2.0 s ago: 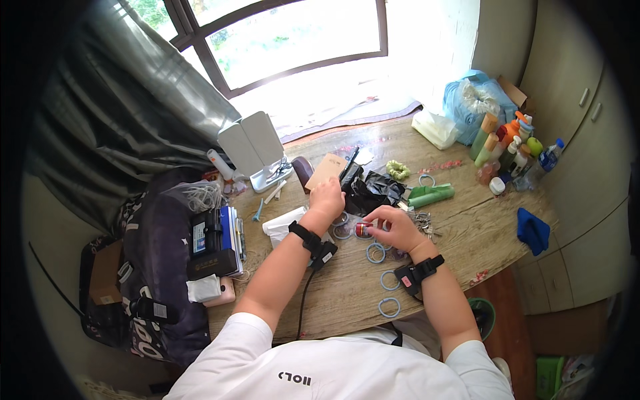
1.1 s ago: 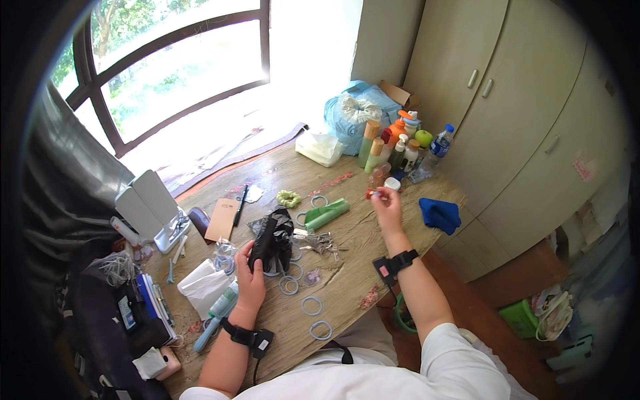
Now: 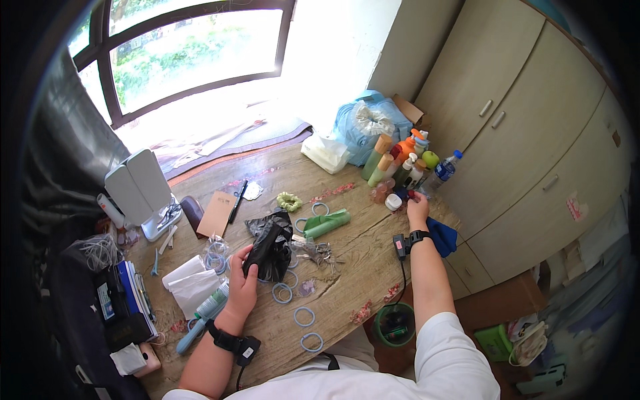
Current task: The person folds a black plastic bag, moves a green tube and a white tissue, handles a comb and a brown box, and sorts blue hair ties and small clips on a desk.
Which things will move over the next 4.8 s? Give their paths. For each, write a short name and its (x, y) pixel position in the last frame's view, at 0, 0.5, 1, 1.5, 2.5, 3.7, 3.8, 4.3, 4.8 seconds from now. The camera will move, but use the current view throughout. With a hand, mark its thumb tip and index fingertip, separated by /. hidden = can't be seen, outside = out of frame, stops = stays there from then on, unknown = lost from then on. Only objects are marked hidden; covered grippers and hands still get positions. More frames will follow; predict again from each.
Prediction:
black plastic bag roll: (264, 248) (265, 246) (264, 249) (268, 252) (248, 240) (289, 238) (288, 235) (289, 230) (289, 237)
left hand: (256, 266)/(251, 248) (257, 265)/(252, 249) (250, 260)/(245, 247) (247, 258)/(248, 248) (227, 251)/(230, 245) (283, 290)/(291, 271) (277, 286)/(288, 271) (263, 316)/(288, 311) (252, 265)/(255, 259)
right hand: (410, 198)/(413, 193) (370, 193)/(371, 186) (289, 245)/(286, 222) (283, 265)/(278, 243) (327, 259)/(325, 278) (313, 230)/(312, 227) (313, 227)/(313, 225) (316, 222)/(319, 219) (316, 227)/(317, 221)

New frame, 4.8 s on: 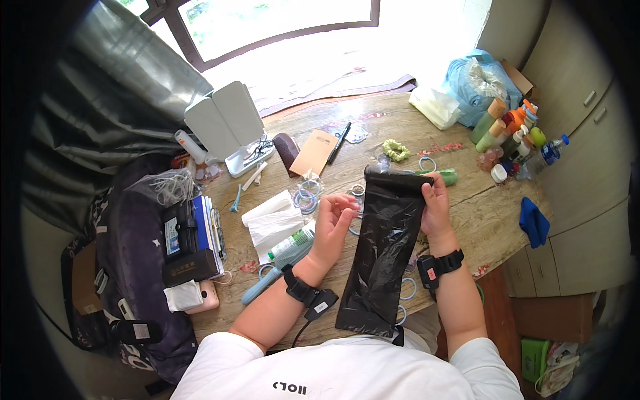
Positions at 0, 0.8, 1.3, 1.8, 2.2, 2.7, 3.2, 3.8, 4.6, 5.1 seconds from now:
black plastic bag roll: (394, 188) (379, 202) (377, 197) (378, 198) (377, 195) (375, 196) (373, 194) (371, 198) (372, 199) (377, 200)
left hand: (350, 211)/(354, 206) (353, 207)/(342, 204) (353, 207)/(341, 194) (353, 207)/(341, 188) (347, 200)/(353, 191) (347, 201)/(352, 186) (346, 200)/(356, 190) (343, 197)/(352, 187) (346, 198)/(351, 184) (352, 198)/(358, 185)
right hand: (426, 183)/(426, 176) (403, 192)/(399, 181) (404, 190)/(402, 174) (401, 192)/(395, 183) (401, 194)/(396, 178) (401, 193)/(393, 180) (398, 196)/(393, 182) (395, 200)/(393, 182) (395, 202)/(395, 179) (400, 198)/(398, 185)

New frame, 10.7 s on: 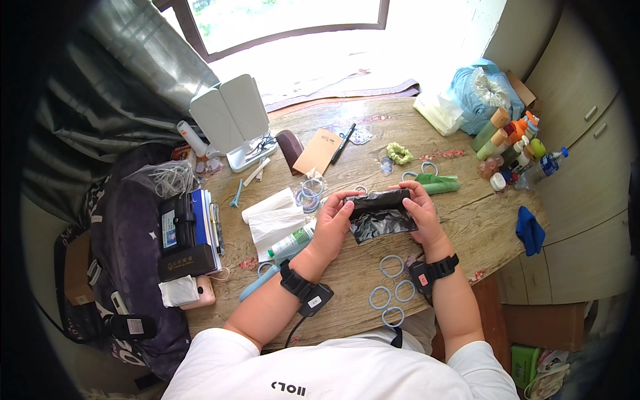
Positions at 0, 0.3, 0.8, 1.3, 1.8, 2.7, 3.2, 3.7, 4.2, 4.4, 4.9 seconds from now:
black plastic bag roll: (378, 203) (383, 207) (382, 208) (383, 220) (372, 207) (384, 247) (380, 255) (379, 255) (376, 251) (377, 253) (381, 228)
left hand: (353, 205)/(359, 194) (355, 207)/(362, 199) (359, 211)/(364, 194) (368, 223)/(378, 214) (372, 230)/(369, 203) (377, 251)/(381, 232) (378, 263)/(374, 252) (386, 269)/(376, 261) (386, 262)/(375, 257) (385, 264)/(372, 256) (393, 234)/(387, 215)
right hand: (402, 201)/(399, 185) (411, 193)/(405, 188) (414, 198)/(407, 182) (414, 207)/(407, 186) (408, 208)/(397, 186) (392, 256)/(391, 234) (397, 258)/(395, 247) (392, 253)/(390, 245) (390, 252)/(388, 239) (390, 256)/(390, 242) (405, 233)/(410, 219)

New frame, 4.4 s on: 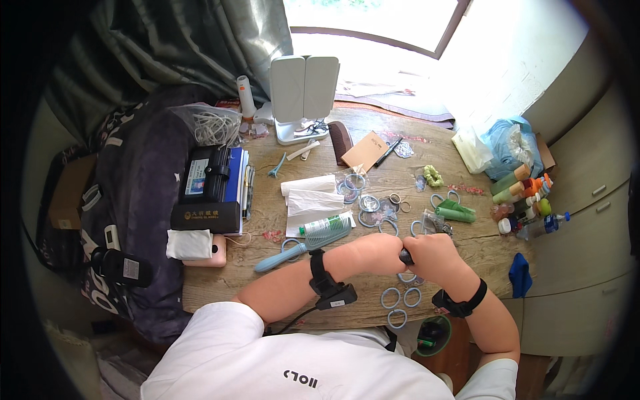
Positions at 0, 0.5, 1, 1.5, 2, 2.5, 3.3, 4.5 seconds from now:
black plastic bag roll: (406, 256) (416, 234) (474, 156) (455, 152) (454, 154) (455, 145) (453, 137) (453, 137)
green plastic bag roll: (455, 212) (455, 212) (455, 212) (455, 212) (455, 212) (455, 212) (450, 214) (471, 166)
left hand: (403, 269)/(390, 260) (418, 244)/(415, 226) (405, 220)/(407, 223) (404, 226)/(407, 228) stops
right hand: (408, 263)/(412, 251) (426, 246)/(434, 236) (468, 170)/(475, 172) (451, 162)/(465, 160) (459, 180)/(455, 169) (461, 166)/(454, 156) (459, 208)/(457, 205) (464, 170)/(476, 162)

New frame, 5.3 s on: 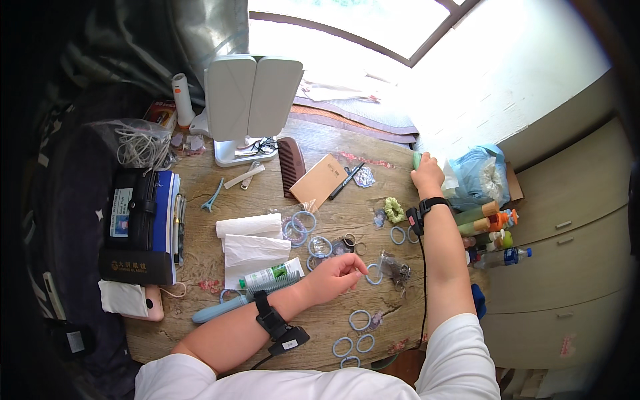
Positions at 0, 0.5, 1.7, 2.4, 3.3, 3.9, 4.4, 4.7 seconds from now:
white plastic bag roll: (250, 230) (250, 230) (250, 230) (250, 230) (250, 230) (250, 223) (388, 220) (397, 236)
left hand: (360, 276)/(365, 274) (359, 277)/(362, 276) (359, 276)/(363, 274) (359, 276)/(363, 275) (364, 275)/(366, 274) (364, 275)/(365, 274) (357, 267)/(360, 267) (344, 260)/(346, 263)
right hand: (415, 172)/(427, 159) (411, 177)/(415, 170) (420, 184)/(418, 184) (412, 186)/(416, 173) (309, 214)/(301, 208) (280, 224)/(276, 208) (402, 232)/(386, 225) (407, 248)/(394, 239)

